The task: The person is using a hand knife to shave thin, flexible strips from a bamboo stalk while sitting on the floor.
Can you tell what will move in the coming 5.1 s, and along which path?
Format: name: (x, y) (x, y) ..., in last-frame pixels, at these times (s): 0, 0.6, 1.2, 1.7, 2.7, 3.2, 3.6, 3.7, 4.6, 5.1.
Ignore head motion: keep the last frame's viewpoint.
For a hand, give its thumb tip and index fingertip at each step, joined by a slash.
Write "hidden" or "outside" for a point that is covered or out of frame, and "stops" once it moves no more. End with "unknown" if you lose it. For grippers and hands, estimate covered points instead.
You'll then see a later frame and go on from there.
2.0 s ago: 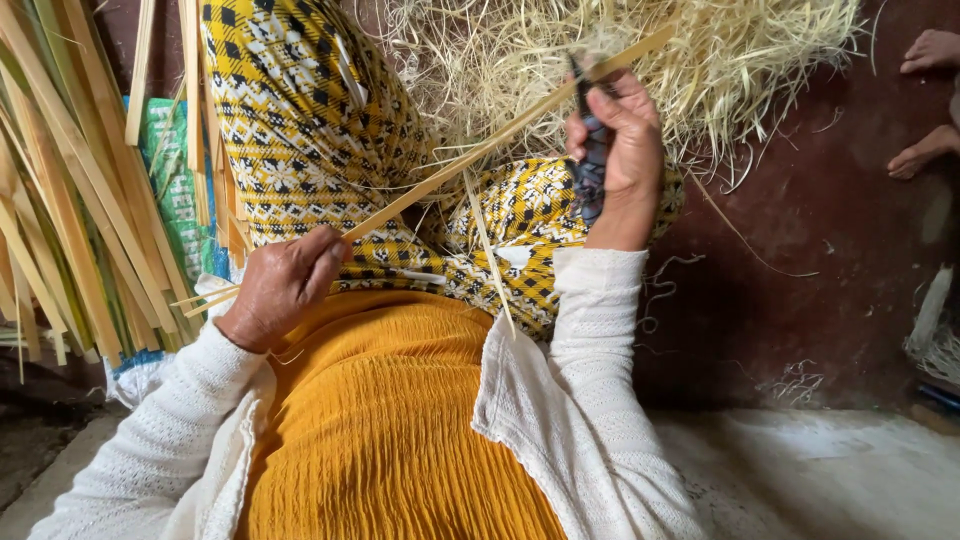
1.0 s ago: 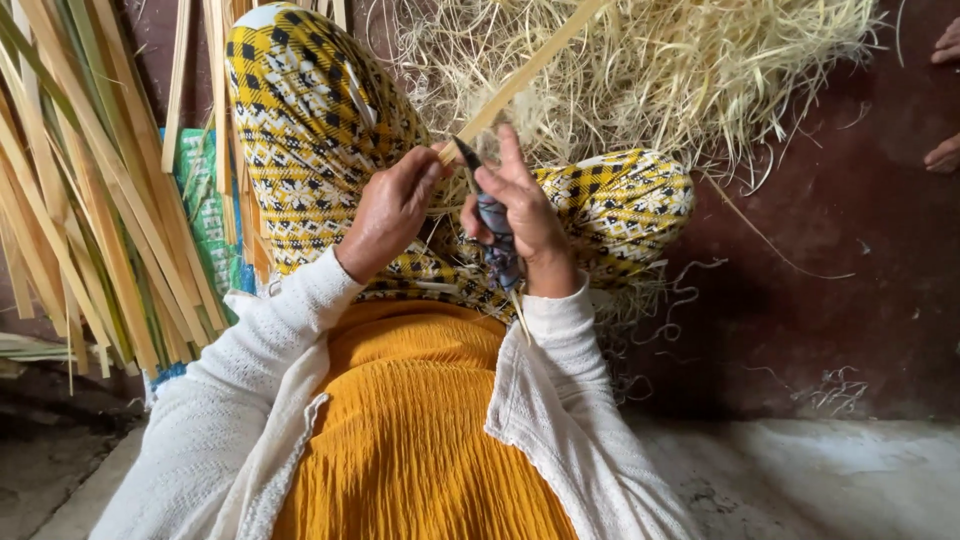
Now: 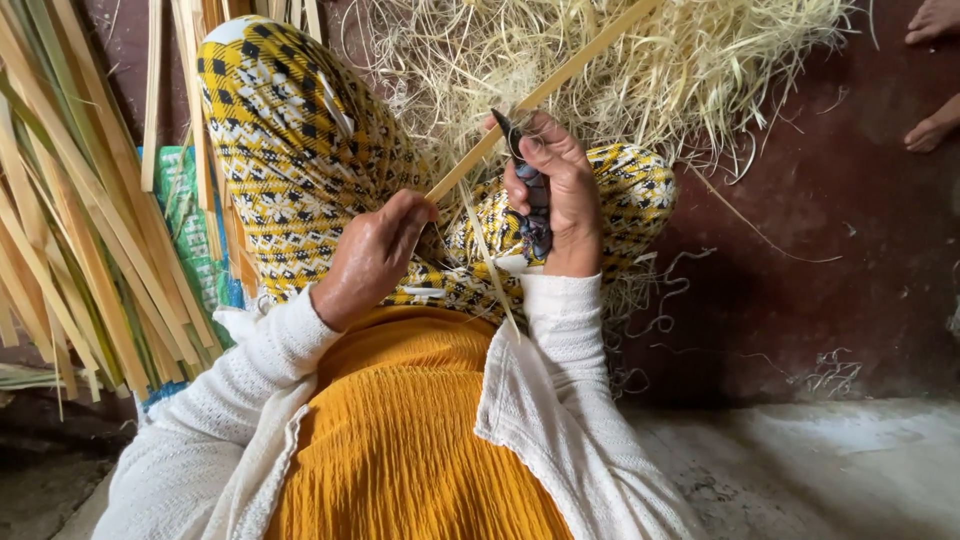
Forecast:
knife with cloth-wrapped handle: (528, 183) (603, 134) (720, 127) (470, 225) (580, 153) (671, 122) (532, 184) (521, 199) (534, 183) (530, 184)
thin yellow bamboo strip: (465, 165) (462, 181) (382, 212) (446, 167) (455, 186) (306, 169) (175, 143) (229, 139) (353, 147) (426, 176)
left hand: (423, 211)/(437, 208) (380, 261)/(389, 255) (338, 265)/(349, 263) (412, 198)/(422, 197) (382, 259)/(390, 259) (248, 247)/(272, 245) (272, 85)/(249, 77) (351, 100)/(327, 86) (258, 143)/(348, 147) (432, 178)/(443, 166)
right hand: (523, 135)/(515, 120) (614, 85)/(617, 57) (763, 69)/(778, 38) (454, 186)/(448, 174) (579, 112)/(583, 90) (677, 65)/(693, 23) (532, 138)/(537, 75) (517, 156)/(515, 86) (544, 132)/(544, 134) (530, 148)/(523, 133)

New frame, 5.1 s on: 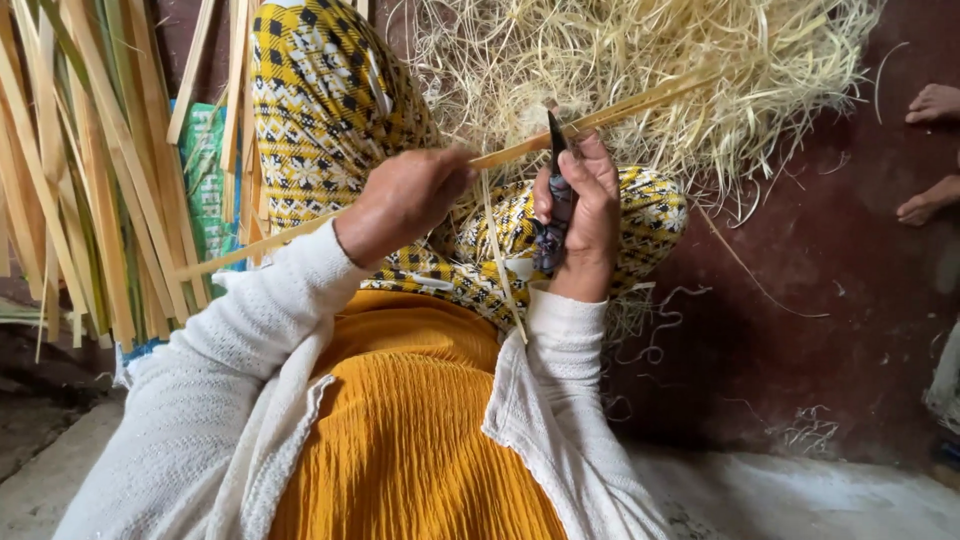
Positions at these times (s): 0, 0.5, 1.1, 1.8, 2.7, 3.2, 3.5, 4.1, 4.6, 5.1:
knife with cloth-wrapped handle: (559, 192) (490, 218) (498, 219) (504, 224) (616, 176) (536, 205) (503, 213) (516, 205) stops
thin yellow bamboo strip: (458, 170) (496, 153) (494, 157) (480, 167) (433, 202) (475, 147) (497, 147) (503, 149) stops
left hand: (464, 172)/(475, 163) (494, 188)/(488, 195) (495, 178)/(480, 192) (494, 182)/(467, 200) (449, 201)/(427, 229) (489, 156)/(484, 152) (509, 174)/(498, 175) (522, 166)/(506, 177) (511, 165)/(487, 182) (515, 164)/(489, 188)
right hand: (565, 157)/(560, 142) (488, 176)/(481, 144) (496, 178)/(499, 145) (498, 180)/(492, 145) (630, 138)/(635, 116) (539, 155)/(549, 117) (504, 166)/(507, 140) (517, 166)/(512, 147) (514, 164)/(509, 137) (521, 169)/(513, 145)

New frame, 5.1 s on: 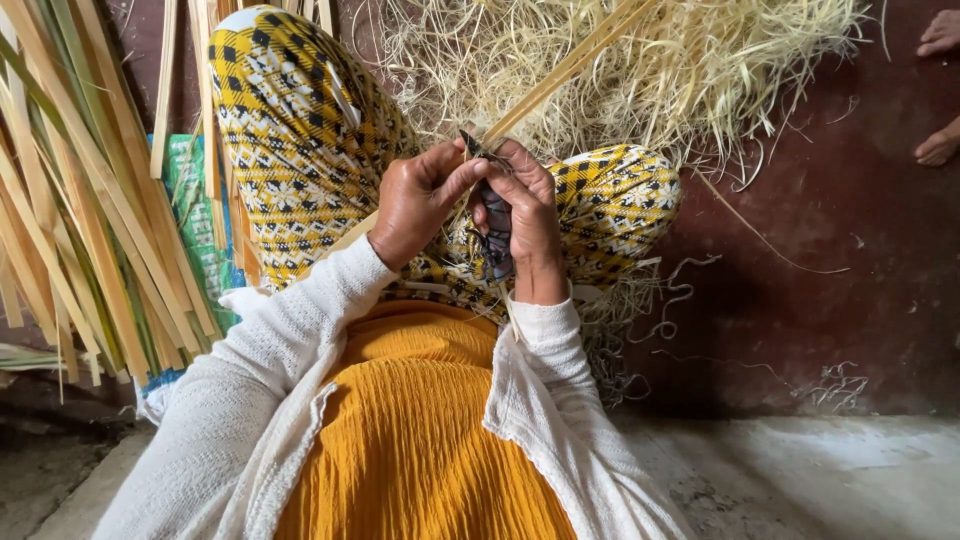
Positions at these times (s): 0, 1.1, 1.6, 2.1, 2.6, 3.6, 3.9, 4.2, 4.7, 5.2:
knife with cloth-wrapped handle: (494, 206) (651, 173) (481, 221) (482, 223) (487, 221) (562, 181) (652, 163) (527, 203) (478, 213) (478, 213)
thin yellow bamboo strip: (473, 148) (412, 184) (473, 151) (460, 166) (447, 176) (409, 219) (371, 213) (438, 154) (458, 157) (457, 156)
left hand: (484, 163)/(462, 190) (405, 201)/(413, 187) (461, 193)/(460, 176) (473, 182)/(451, 204) (473, 178)/(446, 205) (422, 218)/(396, 246) (381, 218)/(371, 249) (429, 166)/(438, 176) (461, 175)/(463, 182) (464, 174)/(461, 181)
right hand: (493, 167)/(483, 143) (677, 125)/(697, 76) (474, 187)/(478, 141) (472, 182)/(474, 147) (478, 184)/(476, 170) (566, 144)/(562, 121) (688, 123)/(707, 76) (525, 152)/(520, 115) (474, 176)/(474, 161) (471, 173)/(469, 163)

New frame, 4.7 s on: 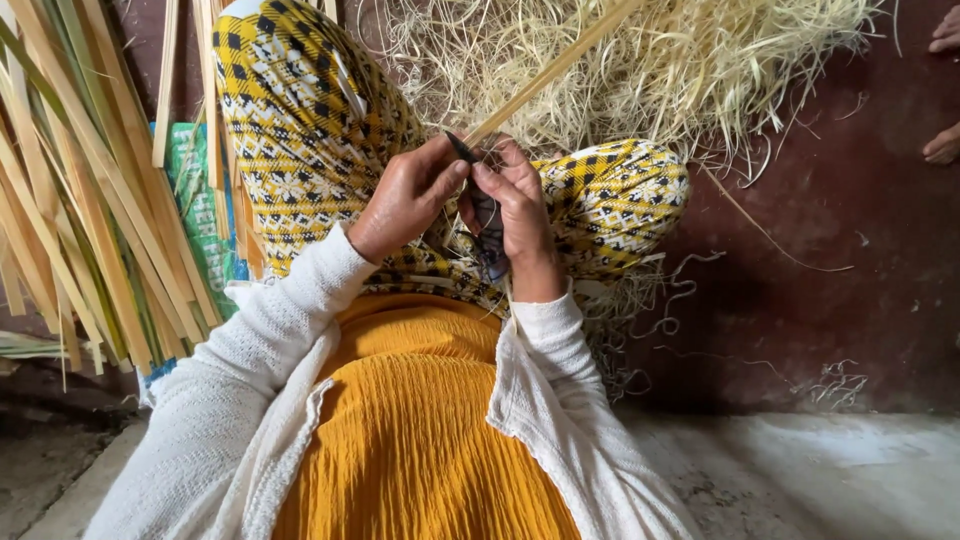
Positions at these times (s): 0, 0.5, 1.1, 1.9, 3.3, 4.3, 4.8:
knife with cloth-wrapped handle: (485, 204) (484, 204) (520, 190) (634, 169) (520, 202) (521, 200) (531, 176)
thin yellow bamboo strip: (465, 145) (465, 145) (436, 186) (384, 205) (410, 213) (405, 219) (372, 210)
left hand: (468, 165)/(470, 172) (471, 164)/(468, 170) (445, 180)/(452, 192) (386, 215)/(393, 217) (405, 224)/(407, 218) (419, 214)/(415, 245) (395, 200)/(406, 195)
right hand: (481, 166)/(481, 150) (479, 162)/(476, 152) (523, 144)/(518, 135) (668, 121)/(678, 83) (511, 159)/(515, 149) (527, 133)/(525, 129) (544, 115)/(533, 112)

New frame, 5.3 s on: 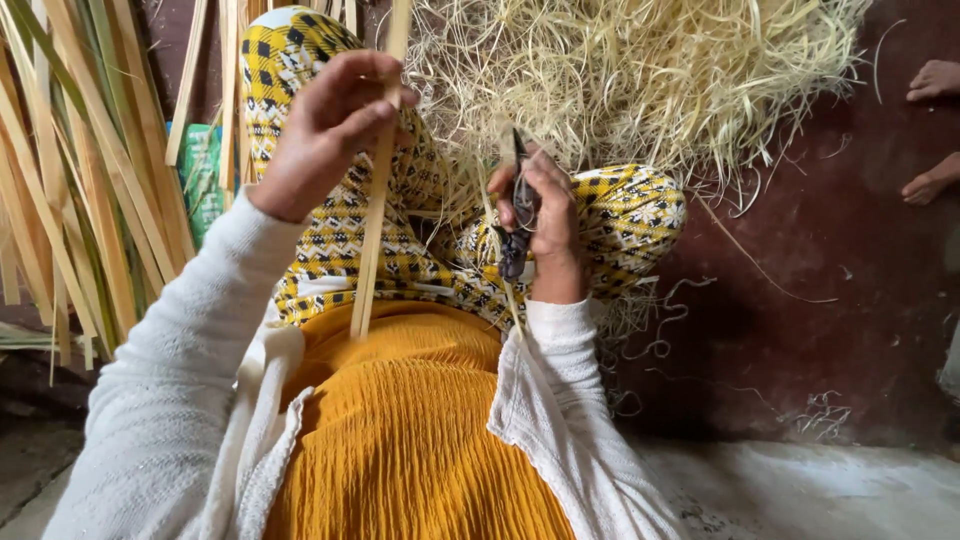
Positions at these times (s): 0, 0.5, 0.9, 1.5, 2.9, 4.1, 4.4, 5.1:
knife with cloth-wrapped handle: (521, 206) (507, 199) (500, 207) (489, 216) (565, 183) (640, 151) (607, 155) (608, 158)
thin yellow bamboo strip: (386, 127) (491, 152) (502, 133) (513, 139) (518, 157) (306, 127) (170, 136) hidden
left hand: (390, 106)/(394, 66) (447, 172)/(480, 159) (467, 176)/(477, 169) (464, 177)/(468, 171) (424, 218)/(398, 251) (299, 168)/(304, 164) (186, 184)/(188, 183) (179, 143)/(138, 99)
right hand: (523, 168)/(500, 118) (512, 162)/(495, 114) (506, 161)/(493, 115) (484, 172)/(491, 149) (578, 140)/(573, 130) (649, 100)/(673, 81) (606, 109)/(638, 82) (605, 107)/(624, 75)

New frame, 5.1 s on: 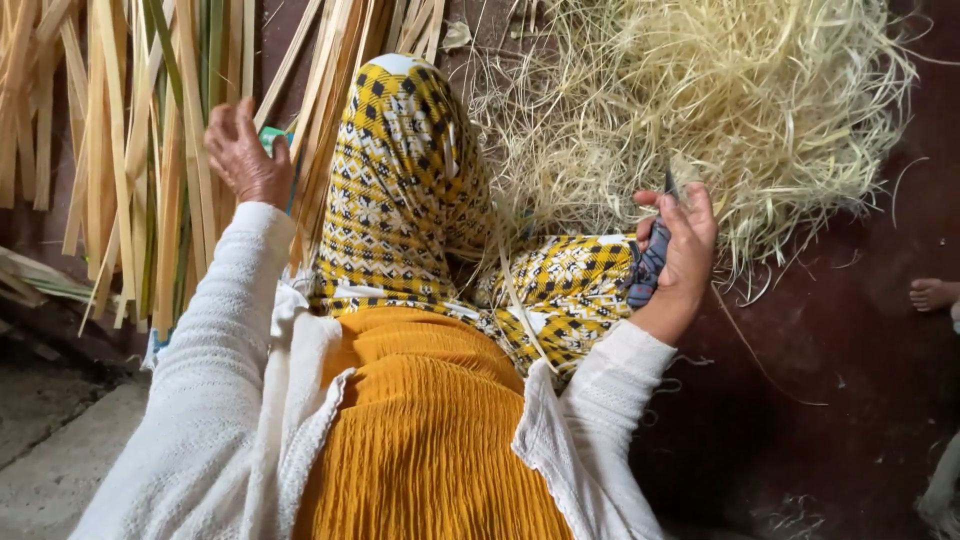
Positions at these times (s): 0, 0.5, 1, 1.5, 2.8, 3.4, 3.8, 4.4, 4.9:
knife with cloth-wrapped handle: (657, 240) (658, 231) (657, 229) (661, 241) (661, 242) (661, 243) (660, 243) (661, 243) (602, 191)
pile of yellow and green bamboo strips: (162, 143) (162, 122) (151, 126) (162, 134) stops
flat tan bamboo strip: hidden hidden hidden hidden hidden (339, 98) (322, 101) (319, 80) (306, 41)
left hand: (273, 143)/(252, 100) (232, 184)/(163, 136) (212, 171)/(143, 107) (319, 117)/(347, 75) (306, 79)/(325, 55) (309, 71)/(306, 27) (311, 63)/(313, 55) (307, 76)/(326, 44) (313, 44)/(318, 23)
right hand: (665, 196)/(685, 172) (665, 189)/(683, 170) (664, 187)/(681, 168) (670, 195)/(686, 176) (670, 200)/(689, 176) (669, 202)/(687, 179) (671, 202)/(689, 178) (675, 201)/(683, 187) (606, 177)/(601, 157)

